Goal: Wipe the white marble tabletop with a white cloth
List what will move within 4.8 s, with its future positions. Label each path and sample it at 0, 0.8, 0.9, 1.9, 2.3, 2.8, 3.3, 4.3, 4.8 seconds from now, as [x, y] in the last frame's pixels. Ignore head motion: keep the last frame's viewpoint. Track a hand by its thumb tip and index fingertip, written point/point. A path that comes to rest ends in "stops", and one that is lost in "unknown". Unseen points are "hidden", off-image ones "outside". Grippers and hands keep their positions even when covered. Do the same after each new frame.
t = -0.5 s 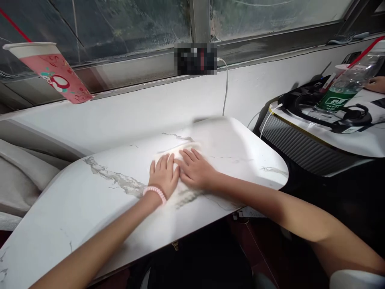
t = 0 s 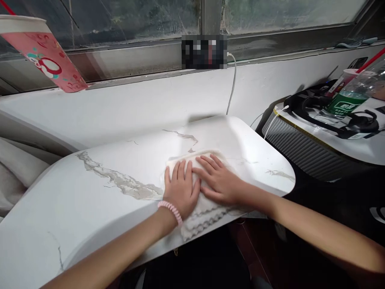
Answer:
white cloth with scalloped edges: [197, 193] [193, 137] [195, 139] [227, 164] [221, 132] [226, 132] [263, 171] [218, 145] [201, 134]
left hand: [196, 178]/[192, 162] [191, 128]/[188, 122] [193, 133]/[189, 125] [228, 155]/[223, 142] [222, 125]/[219, 118] [227, 125]/[223, 118] [260, 162]/[251, 146] [217, 137]/[214, 128] [198, 125]/[197, 119]
right hand: [199, 187]/[191, 169] [192, 132]/[188, 126] [194, 137]/[189, 129] [226, 146]/[220, 138] [221, 120]/[216, 116] [224, 123]/[221, 117] [259, 157]/[251, 144] [215, 133]/[212, 127] [198, 122]/[197, 118]

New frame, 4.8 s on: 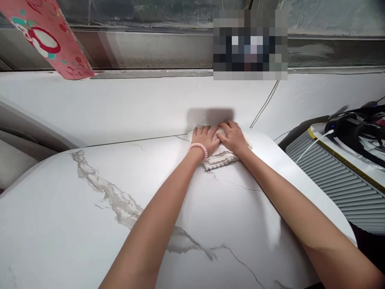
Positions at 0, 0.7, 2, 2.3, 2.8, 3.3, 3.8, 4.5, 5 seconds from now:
white cloth with scalloped edges: [219, 147] [226, 181] [176, 170] [173, 158] [174, 148] [165, 152] [159, 199] [121, 272] [131, 169]
left hand: [218, 137]/[217, 129] [223, 172]/[221, 157] [169, 158]/[175, 149] [168, 147]/[173, 139] [167, 138]/[173, 132] [161, 141]/[167, 134] [153, 183]/[162, 167] [118, 247]/[129, 211] [122, 159]/[131, 150]
right hand: [218, 133]/[217, 127] [227, 169]/[225, 155] [175, 158]/[176, 147] [174, 146]/[174, 137] [174, 137]/[173, 133] [166, 141]/[167, 134] [160, 183]/[162, 167] [112, 251]/[119, 216] [129, 157]/[127, 152]

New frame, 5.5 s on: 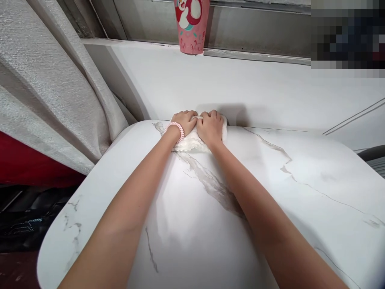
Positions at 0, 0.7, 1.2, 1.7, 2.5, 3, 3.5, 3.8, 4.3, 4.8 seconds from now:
white cloth with scalloped edges: [197, 132] [183, 137] [172, 194] [135, 258] [138, 168] [158, 134] [156, 134] [148, 162] [133, 233] [206, 256]
left hand: [196, 118]/[197, 116] [178, 125]/[181, 120] [165, 183]/[170, 165] [128, 235]/[142, 204] [135, 151]/[145, 143] [155, 122]/[160, 118] [153, 123]/[159, 119] [145, 147]/[153, 138] [124, 213]/[138, 188] [197, 231]/[199, 200]
right hand: [203, 119]/[201, 119] [185, 126]/[185, 123] [170, 187]/[171, 162] [128, 258]/[132, 212] [131, 159]/[137, 145] [154, 123]/[155, 119] [153, 126]/[155, 121] [144, 155]/[147, 144] [123, 243]/[132, 204] [208, 262]/[200, 223]

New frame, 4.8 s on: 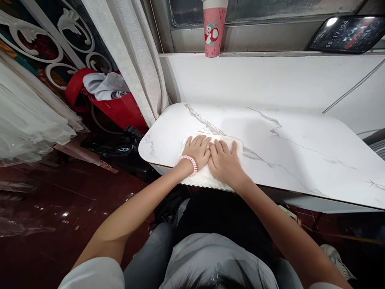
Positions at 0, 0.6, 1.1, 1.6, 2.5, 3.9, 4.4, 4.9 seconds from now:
white cloth with scalloped edges: [211, 162] [209, 125] [214, 113] [224, 114] [235, 162] [255, 135] [252, 117] [270, 119]
left hand: [207, 148]/[209, 140] [207, 114]/[209, 112] [213, 102]/[214, 100] [222, 104]/[223, 102] [235, 147]/[234, 139] [260, 126]/[257, 117] [255, 108]/[253, 104] [276, 109]/[271, 105]
right hand: [211, 156]/[209, 146] [208, 118]/[208, 113] [214, 104]/[213, 102] [224, 108]/[222, 103] [237, 154]/[233, 142] [258, 117]/[252, 117] [257, 104]/[252, 105] [278, 106]/[271, 104]

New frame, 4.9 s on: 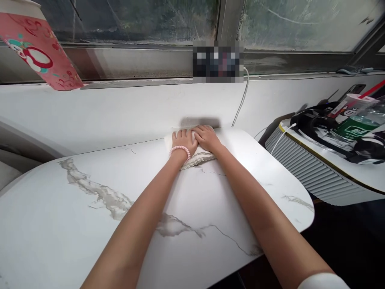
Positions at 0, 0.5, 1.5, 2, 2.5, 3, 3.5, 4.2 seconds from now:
white cloth with scalloped edges: [193, 147] [197, 167] [245, 210] [218, 163] [211, 143] [222, 143] [231, 145] [277, 194]
left hand: [193, 137]/[189, 132] [197, 156]/[191, 145] [250, 198]/[235, 176] [221, 150]/[214, 142] [211, 131]/[207, 129] [227, 133]/[219, 128] [236, 136]/[228, 129] [284, 183]/[265, 164]
right hand: [194, 133]/[189, 131] [197, 152]/[194, 144] [247, 189]/[234, 175] [220, 146]/[213, 141] [212, 128]/[207, 126] [225, 129]/[220, 127] [234, 133]/[228, 129] [283, 179]/[268, 165]

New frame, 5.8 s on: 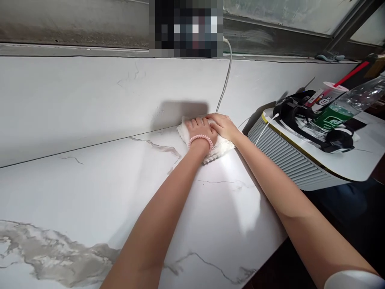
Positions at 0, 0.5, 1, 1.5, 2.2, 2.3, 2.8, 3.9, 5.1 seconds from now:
white cloth with scalloped edges: [208, 140] [197, 142] [206, 179] [217, 244] [161, 166] [158, 159] [154, 149] outside [56, 184]
left hand: [211, 125]/[203, 121] [200, 127]/[195, 121] [211, 167]/[199, 150] [222, 232]/[205, 195] [161, 155]/[156, 142] [156, 146]/[152, 136] [153, 133]/[149, 126] outside/[121, 255] [45, 174]/[58, 156]
right hand: [210, 122]/[203, 118] [200, 125]/[195, 120] [208, 162]/[200, 150] [214, 227]/[201, 201] [159, 150]/[154, 144] [155, 143]/[151, 138] [154, 129]/[151, 125] outside/[97, 285] [40, 171]/[44, 163]

